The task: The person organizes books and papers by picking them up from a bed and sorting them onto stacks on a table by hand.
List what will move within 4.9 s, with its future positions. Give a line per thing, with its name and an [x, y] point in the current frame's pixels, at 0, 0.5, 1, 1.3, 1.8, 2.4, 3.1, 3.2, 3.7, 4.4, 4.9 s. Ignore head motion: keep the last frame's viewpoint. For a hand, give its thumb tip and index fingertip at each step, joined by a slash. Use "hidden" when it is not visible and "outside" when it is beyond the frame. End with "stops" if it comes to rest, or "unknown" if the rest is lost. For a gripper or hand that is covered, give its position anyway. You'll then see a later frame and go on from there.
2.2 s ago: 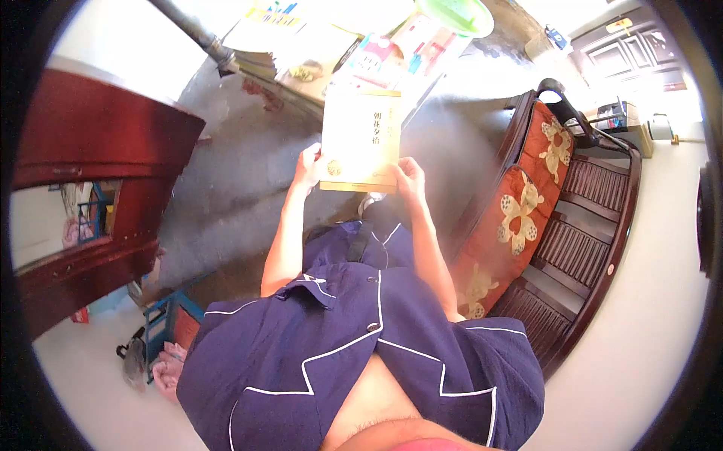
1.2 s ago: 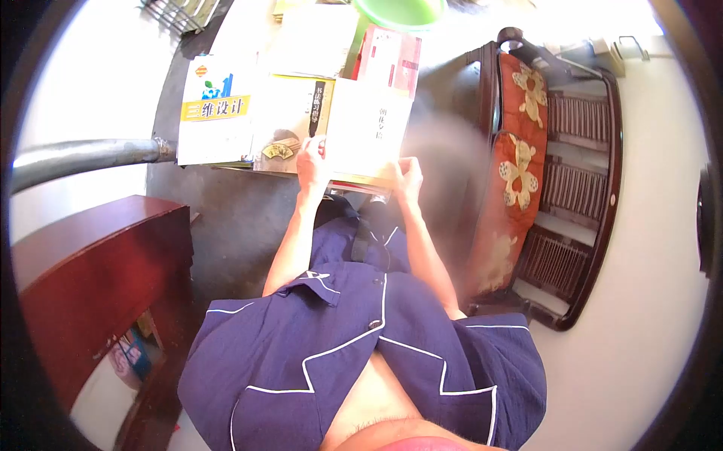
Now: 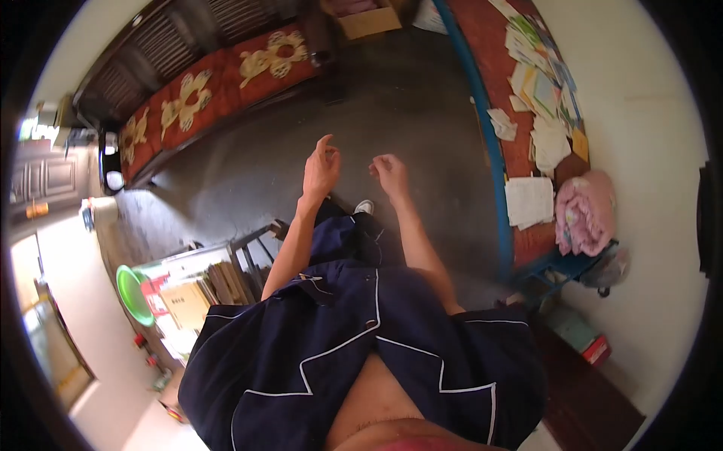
paper stack with green-edged map cover: [542, 90] [542, 90] [542, 90] [542, 90] [542, 90] [542, 90] [546, 92] [546, 91] [535, 90] [527, 85] [531, 65]
left hand: [337, 154]/[331, 138] [417, 90]/[417, 88] [462, 71]/[461, 71] [493, 66]/[491, 69] [530, 73]/[527, 76] [537, 77]/[533, 80] [527, 86]/[521, 83] [527, 86]/[521, 85] [525, 85]/[520, 85] [512, 82]/[507, 83] [518, 65]/[513, 67]
right hand: [375, 158]/[374, 160] [444, 116]/[441, 118] [475, 100]/[470, 102] [505, 89]/[500, 90] [533, 91]/[528, 90] [535, 94]/[532, 98] [547, 110]/[554, 116] [550, 109]/[556, 115] [537, 107]/[536, 114] [534, 99]/[534, 104] [539, 84]/[531, 84]

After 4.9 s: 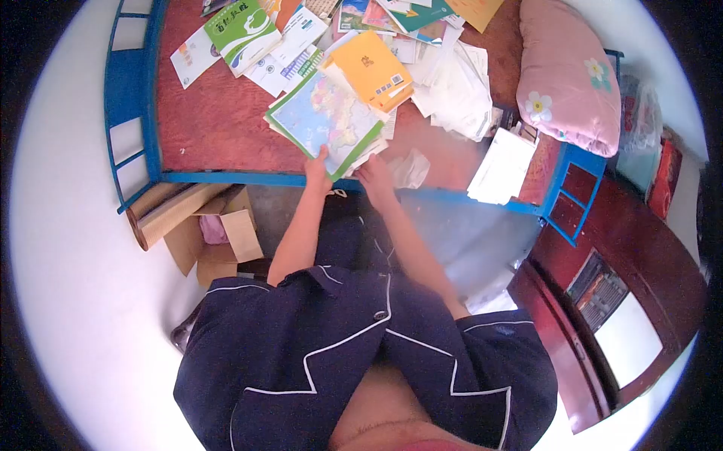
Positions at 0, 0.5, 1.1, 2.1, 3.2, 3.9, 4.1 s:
paper stack with green-edged map cover: [327, 122] [366, 170] [399, 276] [362, 366] [368, 400] [404, 409] [412, 408]
left hand: [325, 146]/[324, 141] [294, 138]/[324, 138] [392, 246]/[400, 233] [379, 356]/[382, 352] [380, 394]/[382, 391] [411, 405]/[414, 402] [418, 403]/[422, 400]
right hand: [373, 155]/[366, 150] [395, 199]/[402, 191] [401, 298]/[416, 296] [345, 371]/[348, 373] [356, 403]/[357, 404] [394, 409]/[398, 410] [404, 408]/[408, 409]

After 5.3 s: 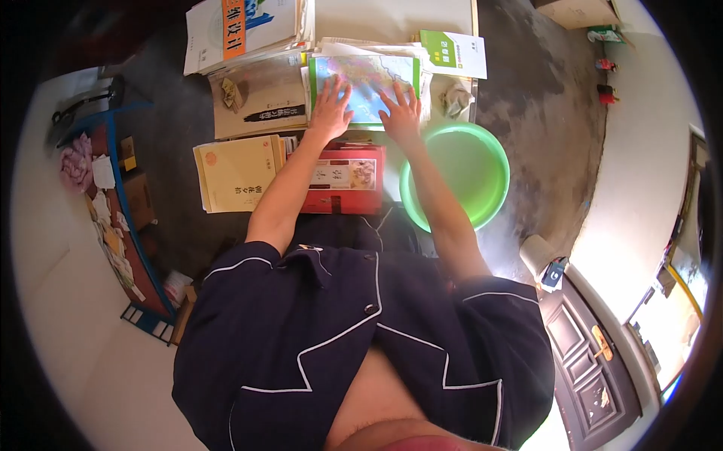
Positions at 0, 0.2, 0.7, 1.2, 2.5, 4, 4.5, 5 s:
paper stack with green-edged map cover: [365, 90] [364, 89] [368, 88] [363, 85] [363, 83] [366, 86] [352, 84] [352, 84]
left hand: [353, 109]/[351, 86] [328, 95]/[307, 83] [328, 89]/[312, 68] [340, 86]/[329, 66] [377, 56]/[362, 45] [338, 120]/[338, 101] [284, 201]/[276, 184] [235, 293]/[230, 287]
right hand: [381, 114]/[381, 94] [403, 99]/[421, 78] [399, 103]/[429, 81] [394, 97]/[414, 72] [369, 115]/[347, 94] [376, 122]/[380, 103] [299, 183]/[294, 170] [245, 281]/[241, 276]

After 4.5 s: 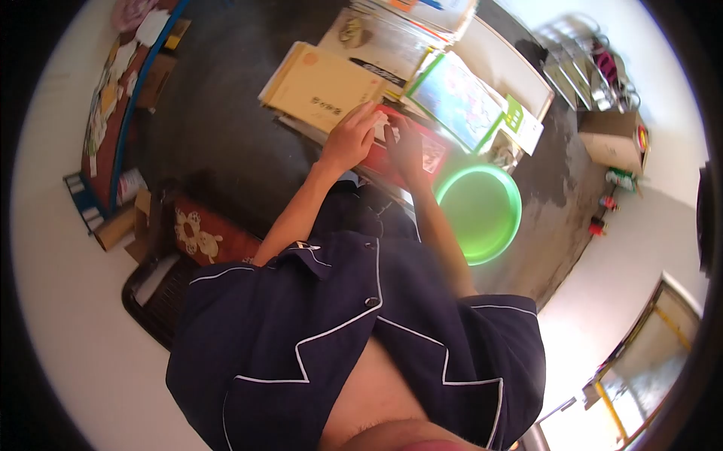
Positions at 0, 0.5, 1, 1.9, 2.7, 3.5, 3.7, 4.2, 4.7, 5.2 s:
stack of yellow booklets: hidden hidden hidden hidden [110, 98] [110, 98] [110, 98] [109, 98] [127, 96] [129, 100]
left hand: [373, 129]/[377, 112] [223, 200]/[221, 190] [178, 208]/[174, 202] [127, 148]/[126, 146] [101, 124]/[103, 124] [93, 113]/[94, 113] [91, 112]/[92, 111] [98, 109]/[100, 109] [110, 108]/[113, 112] [112, 108]/[115, 110]
right hand: [388, 127]/[391, 115] [248, 191]/[247, 184] [184, 194]/[182, 191] [127, 137]/[129, 135] [103, 115]/[105, 114] [94, 103]/[96, 102] [96, 103]/[98, 101] [96, 102]/[97, 100] [112, 89]/[113, 86] [114, 93]/[116, 87]

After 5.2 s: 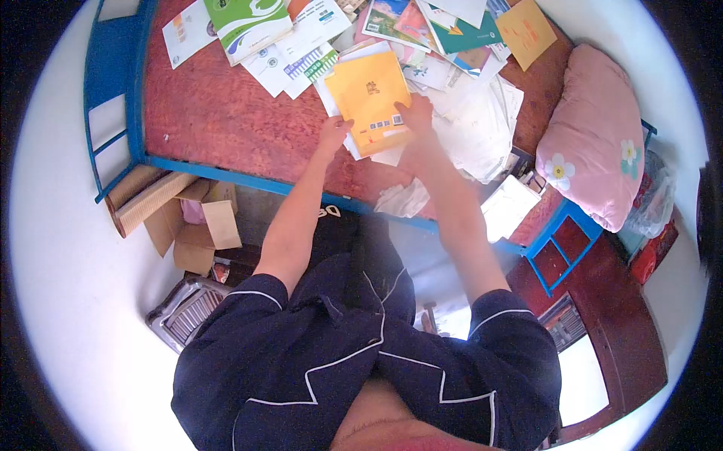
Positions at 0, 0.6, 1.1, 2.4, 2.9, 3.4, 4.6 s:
stack of yellow booklets: [372, 100] [369, 136] [352, 150] [372, 330] [342, 349] [338, 364] [333, 389]
left hand: [353, 121]/[347, 120] [353, 147]/[352, 143] [342, 183]/[342, 175] [387, 341]/[386, 344] [360, 366]/[357, 366] [356, 376]/[351, 375] [342, 397]/[342, 395]
right hand: [398, 104]/[413, 96] [398, 146]/[405, 139] [362, 204]/[390, 180] [351, 361]/[366, 368] [324, 366]/[328, 368] [323, 377]/[325, 377] [321, 394]/[324, 395]

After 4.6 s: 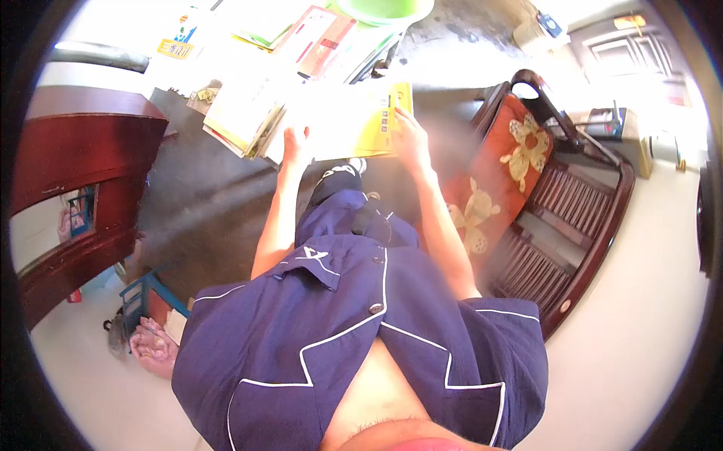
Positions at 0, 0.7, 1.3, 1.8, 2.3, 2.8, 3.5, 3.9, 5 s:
stack of yellow booklets: [356, 118] [304, 27] [279, 4] [281, 12] [280, 13] [280, 13] hidden hidden hidden
left hand: [315, 124]/[316, 126] [269, 48]/[269, 35] [259, 16]/[256, 14] [279, 30]/[268, 30] [264, 45]/[252, 46] [291, 170]/[282, 176] [335, 281]/[333, 282] [271, 315]/[272, 314] [200, 351]/[201, 349]
right hand: [397, 130]/[397, 112] [340, 19]/[333, 8] outside [308, 2]/outside [266, 33]/[258, 32] [284, 141]/[275, 145] [315, 271]/[312, 275] [254, 306]/[253, 306] [192, 342]/[193, 340]

